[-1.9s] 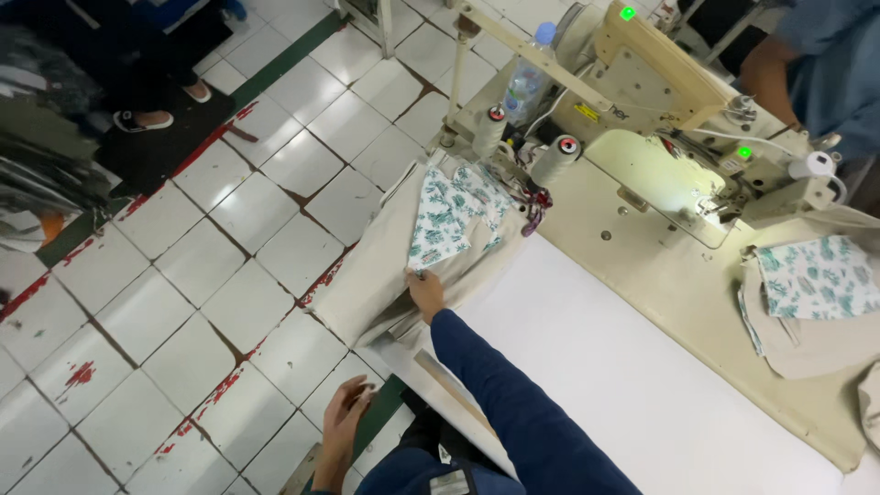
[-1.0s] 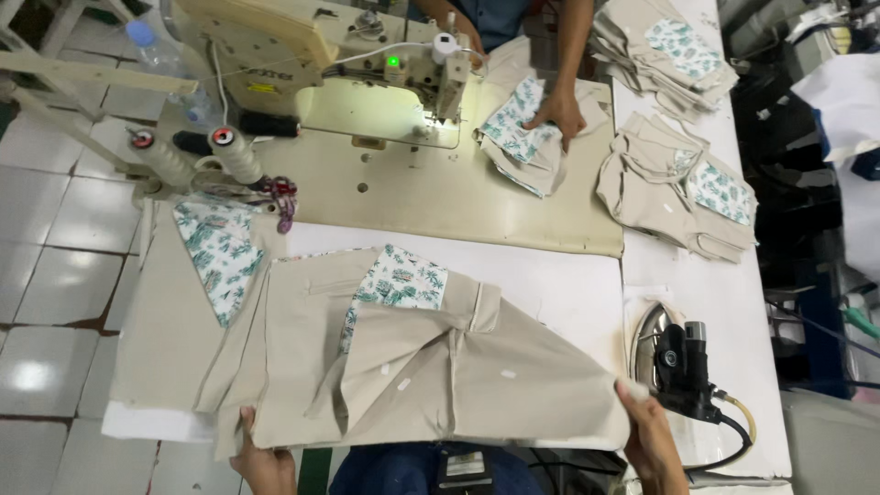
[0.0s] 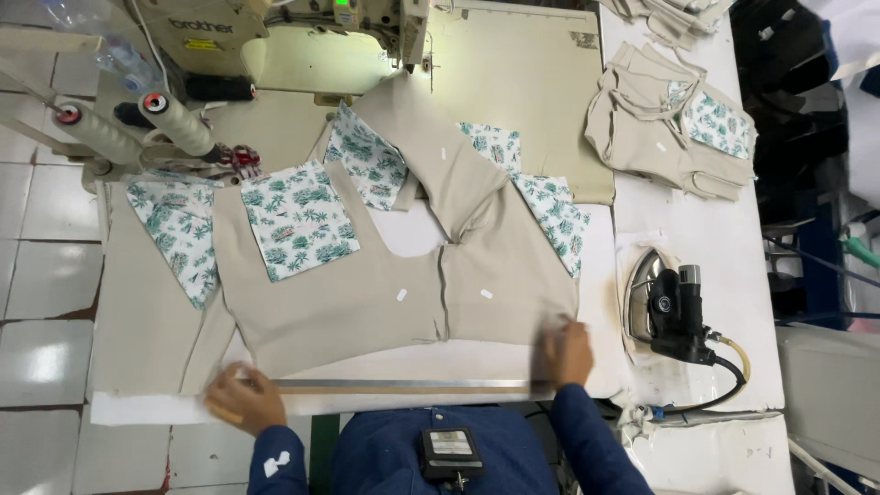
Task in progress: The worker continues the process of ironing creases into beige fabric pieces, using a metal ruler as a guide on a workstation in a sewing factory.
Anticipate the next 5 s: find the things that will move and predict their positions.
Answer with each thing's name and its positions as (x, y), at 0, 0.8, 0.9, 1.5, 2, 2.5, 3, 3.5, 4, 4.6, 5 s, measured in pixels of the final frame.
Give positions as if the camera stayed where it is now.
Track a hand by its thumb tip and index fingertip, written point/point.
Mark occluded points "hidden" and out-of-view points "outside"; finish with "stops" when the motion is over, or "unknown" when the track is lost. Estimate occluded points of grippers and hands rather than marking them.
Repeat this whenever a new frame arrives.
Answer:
beige shorts with floral pockets: (406, 275) (406, 275) (406, 275) (417, 276) (428, 271) (428, 271) (429, 271) (425, 276) stops
long metal ruler: (399, 386) (475, 324) (458, 324) (438, 323) (452, 320) (459, 319) (444, 320) stops
black and steel steam iron: (667, 309) (667, 309) (667, 309) (667, 309) (667, 309) (662, 341) (594, 363) (527, 359) (519, 360) (477, 349) (451, 352)
left hand: (260, 370)/(251, 367) (442, 320)/(424, 320) (432, 323)/(408, 316) (527, 346)/(532, 342) (540, 338)/(547, 340) (544, 335)/(548, 338) (509, 340)/(505, 337) (437, 344)/(441, 333) (443, 330)/(439, 336) (401, 349)/(395, 337) (378, 347)/(371, 345)
right hand: (547, 340)/(557, 329) (551, 335)/(549, 326) (540, 336)/(538, 326) (559, 344)/(566, 335) (598, 327)/(598, 314) (658, 305)/(663, 331) (569, 374)/(587, 371) (501, 364)/(519, 361) (494, 368)/(512, 364) (447, 362)/(468, 354) (416, 372)/(440, 363)

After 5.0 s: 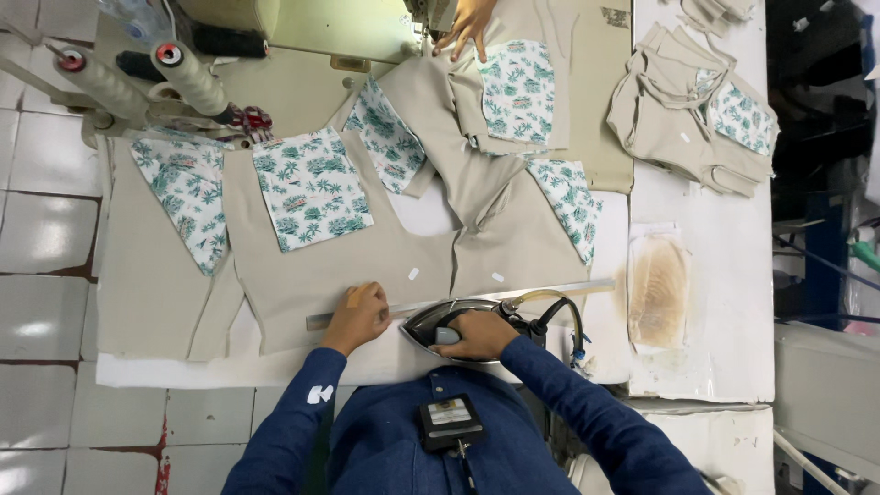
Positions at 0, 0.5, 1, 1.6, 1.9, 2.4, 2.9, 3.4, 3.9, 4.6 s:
beige shorts with floral pockets: (437, 252) (429, 254) (410, 253) (408, 256) (407, 252) (407, 252) (414, 253) (416, 247) (425, 253) (425, 253)
long metal ruler: (461, 304) (460, 301) (450, 302) (458, 303) (441, 305) (389, 308) stops
black and steel steam iron: (465, 331) (412, 329) (373, 329) (377, 331) (385, 331) (389, 330) (344, 336) (294, 340) (273, 347) (579, 362)
left hand: (389, 322)/(381, 320) (346, 327)/(342, 327) (278, 342)/(272, 343) (322, 317)/(325, 311) (311, 321)/(311, 318) (281, 345)/(269, 336) (282, 336)/(276, 340) (238, 329)/(238, 331) (159, 398)/(161, 392) (414, 301)/(415, 291)
right hand: (431, 350)/(453, 342) (378, 349)/(406, 341) (333, 351)/(365, 340) (338, 348)/(371, 338) (351, 348)/(383, 339) (357, 350)/(386, 341) (310, 366)/(343, 351) (255, 368)/(292, 352) (223, 383)/(260, 365) (570, 334)/(578, 358)

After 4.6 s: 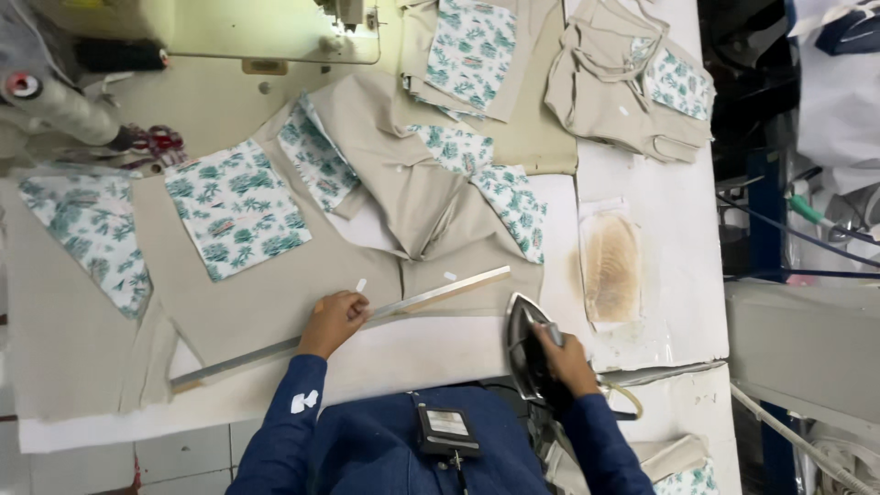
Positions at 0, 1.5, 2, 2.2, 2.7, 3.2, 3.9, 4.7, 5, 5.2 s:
beige shorts with floral pockets: (378, 264) (366, 242) (349, 250) (408, 263) (447, 266) (382, 312) (384, 192) (383, 187) (378, 195) (376, 250)
long metal ruler: (346, 325) (429, 357) stops
black and steel steam iron: (539, 355) (625, 294) stops
left hand: (368, 314)/(369, 303) (212, 199)/(206, 195) (241, 287)/(238, 288) (383, 329)/(379, 335) (431, 167)/(429, 158) (182, 344)/(165, 360) (246, 272)/(206, 274) (200, 220)/(201, 229) (173, 238)/(172, 246) (190, 324)/(189, 332)
right hand: (530, 326)/(540, 349) (335, 199)/(323, 176) (298, 253)/(300, 243) (404, 325)/(407, 301) (537, 329)/(539, 311) (630, 328)/(627, 298) (512, 246)/(533, 233) (534, 238)/(551, 234) (551, 229)/(556, 233) (550, 290)/(555, 291)

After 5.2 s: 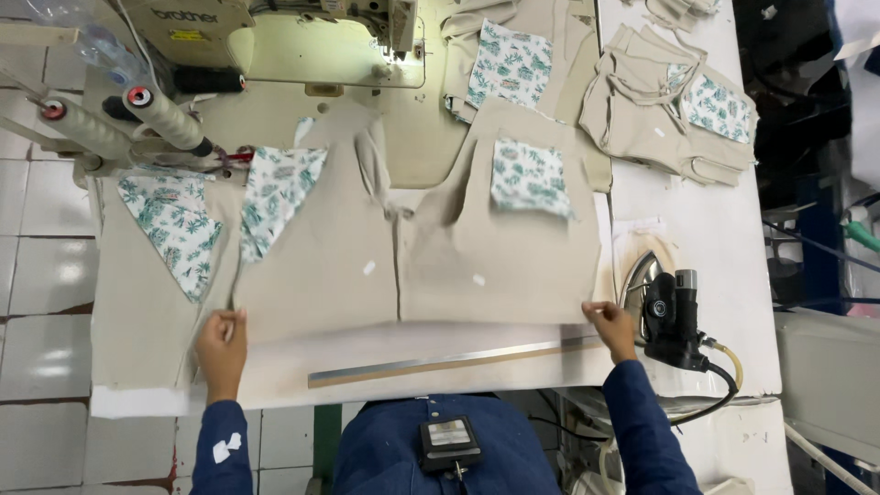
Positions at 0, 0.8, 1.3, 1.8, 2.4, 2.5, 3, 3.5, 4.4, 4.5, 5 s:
long metal ruler: (458, 360) (414, 336) (433, 323) (428, 321) (436, 320) (443, 320) (446, 321) (438, 324) stops
black and steel steam iron: (663, 312) (663, 312) (663, 312) (663, 312) (663, 312) (663, 305) (663, 324) (616, 357) (499, 361) (499, 357) (478, 352)
left hand: (241, 312)/(239, 319) (374, 332)/(361, 324) (412, 317)/(402, 313) (540, 337)/(542, 335) (545, 336)/(552, 336) (545, 336)/(553, 336) (547, 333)/(555, 335) (526, 341)/(522, 335) (443, 337)/(436, 335) (441, 337)/(435, 335) (406, 336)/(401, 338)
right hand: (584, 303)/(589, 306) (456, 333)/(452, 326) (562, 338)/(564, 325) (561, 343)/(565, 330) (598, 331)/(587, 317) (634, 304)/(645, 287) (672, 282)/(662, 302) (589, 365)/(599, 360) (473, 379)/(490, 369) (467, 370)/(482, 361) (444, 366)/(460, 356)

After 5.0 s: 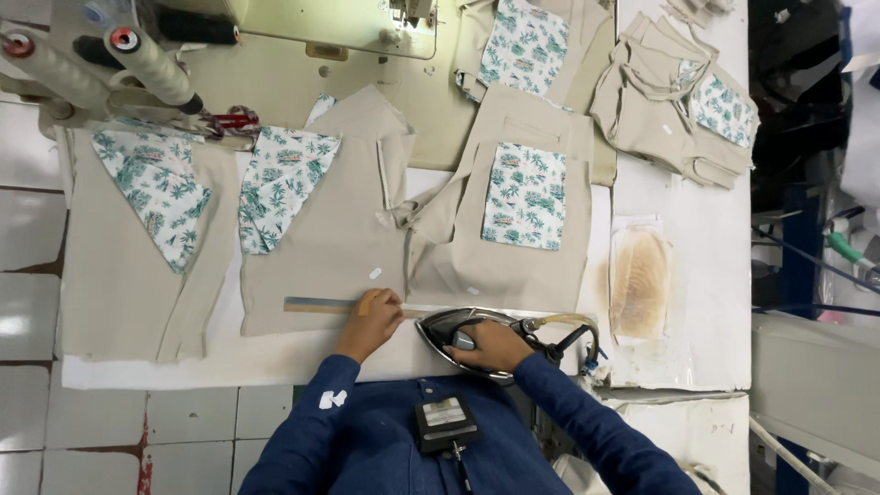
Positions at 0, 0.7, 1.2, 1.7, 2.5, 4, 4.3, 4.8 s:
long metal ruler: (433, 312) (440, 306) (443, 308) (436, 309) (444, 306) (388, 304) stops
black and steel steam iron: (477, 340) (438, 337) (408, 341) (363, 340) (342, 340) (286, 336) (288, 337) (244, 340)
left hand: (401, 319)/(396, 320) (363, 319)/(355, 319) (339, 320)/(330, 322) (302, 326)/(290, 325) (302, 313)/(301, 309) (251, 314)/(243, 319) (182, 338)/(186, 338) (173, 359)/(169, 349)
right hand: (442, 352)/(456, 342) (402, 356)/(421, 347) (371, 354)/(395, 345) (325, 349)/(354, 343) (300, 350)/(331, 339) (251, 360)/(282, 340) (251, 364)/(284, 340) (205, 361)/(243, 337)

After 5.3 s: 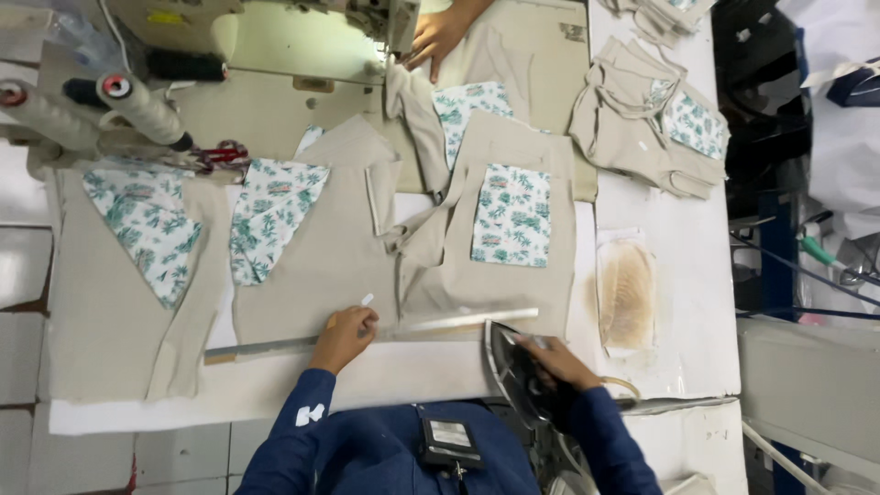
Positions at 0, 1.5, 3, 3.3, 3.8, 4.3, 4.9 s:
beige shorts with floral pockets: (406, 254) (415, 237) (354, 247) (372, 282) (404, 272) (404, 272) (393, 275)
long metal ruler: (374, 333) hidden (389, 381) stops
black and steel steam iron: (529, 374) hidden (644, 323) (644, 323) (644, 323) (646, 323) (538, 223)
left hand: (375, 333)/(376, 324) (346, 143)/(348, 131) (430, 336)/(399, 328) (383, 363)/(404, 358) (358, 310)/(360, 305) (350, 336)/(334, 323) (381, 342)/(339, 345)
right hand: (511, 338)/(520, 357) (529, 156)/(531, 152) (410, 344)/(422, 317) (434, 374)/(440, 332) (514, 304)/(506, 310) (630, 294)/(639, 306) (519, 193)/(532, 209)

